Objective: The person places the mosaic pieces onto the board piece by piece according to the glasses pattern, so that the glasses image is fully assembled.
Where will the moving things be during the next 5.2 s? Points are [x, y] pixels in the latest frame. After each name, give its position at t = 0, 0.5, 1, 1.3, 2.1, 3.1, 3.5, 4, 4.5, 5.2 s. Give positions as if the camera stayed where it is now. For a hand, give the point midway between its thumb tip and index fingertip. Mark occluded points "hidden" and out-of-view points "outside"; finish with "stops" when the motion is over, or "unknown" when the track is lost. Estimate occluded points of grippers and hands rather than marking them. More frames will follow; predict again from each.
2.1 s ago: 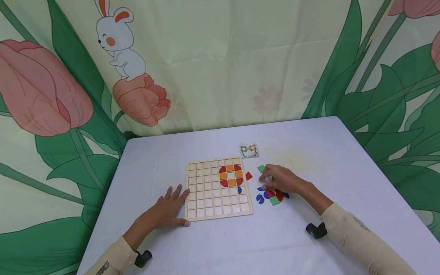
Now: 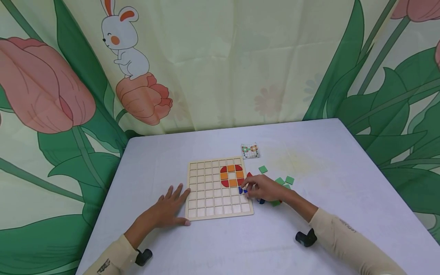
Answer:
blue semicircle tile: [262, 202] [262, 202] [262, 202] [262, 202] [262, 202] [265, 198] [265, 197] [259, 199] [249, 199] [237, 208]
right hand: [245, 195] [244, 199] [247, 199] [247, 200] [257, 193] [264, 202] [264, 201] [260, 203] [248, 204] [238, 211]

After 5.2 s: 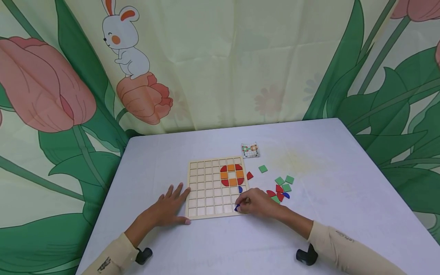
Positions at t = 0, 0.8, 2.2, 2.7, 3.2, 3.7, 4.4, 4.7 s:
green square tile: [263, 169] [263, 169] [263, 168] [263, 168] [260, 169] [257, 168] [242, 166] [235, 166]
right hand: [238, 210] [238, 210] [265, 170] [264, 170] [261, 172] [258, 170] [244, 166] [237, 168]

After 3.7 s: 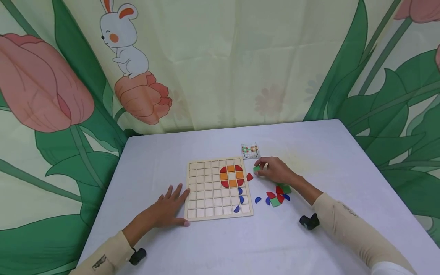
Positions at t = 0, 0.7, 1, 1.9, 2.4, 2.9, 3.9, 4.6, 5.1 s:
green square tile: [257, 169] [242, 167] [235, 168] [217, 176] stops
right hand: [258, 171] [244, 167] [237, 169] [218, 177] [217, 178] [220, 175] [281, 178] [291, 182] [284, 179]

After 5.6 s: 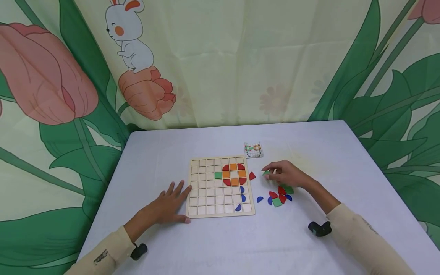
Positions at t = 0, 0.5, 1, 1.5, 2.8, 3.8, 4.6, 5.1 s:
green square tile: [266, 173] [243, 170] [231, 169] [219, 171] [210, 177] stops
right hand: [266, 176] [245, 172] [232, 170] [221, 172] [212, 177] [233, 170] [254, 175] [256, 179]

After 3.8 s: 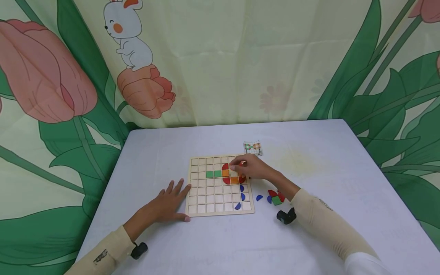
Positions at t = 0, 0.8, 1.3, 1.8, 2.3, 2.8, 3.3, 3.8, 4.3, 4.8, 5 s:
red quarter-circle tile: hidden [252, 174] [253, 176] [254, 178] [252, 175] [240, 171] [225, 167] [210, 167] stops
right hand: [232, 168] [253, 173] [255, 177] [257, 179] [253, 175] [240, 173] [225, 169] [211, 168] stops

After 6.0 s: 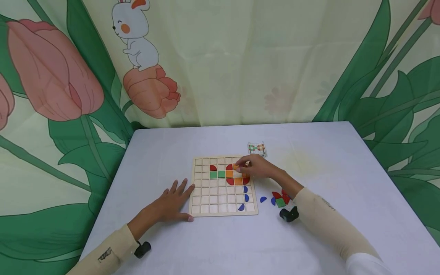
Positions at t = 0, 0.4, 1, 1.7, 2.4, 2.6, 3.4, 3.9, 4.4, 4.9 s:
green square tile: [286, 182] [286, 182] [286, 182] [286, 181] [283, 181] [278, 177] [246, 170] [230, 166] [218, 166] [208, 167]
right hand: [238, 169] [271, 178] [288, 183] [289, 182] [285, 181] [278, 178] [248, 171] [232, 167] [219, 167] [210, 167]

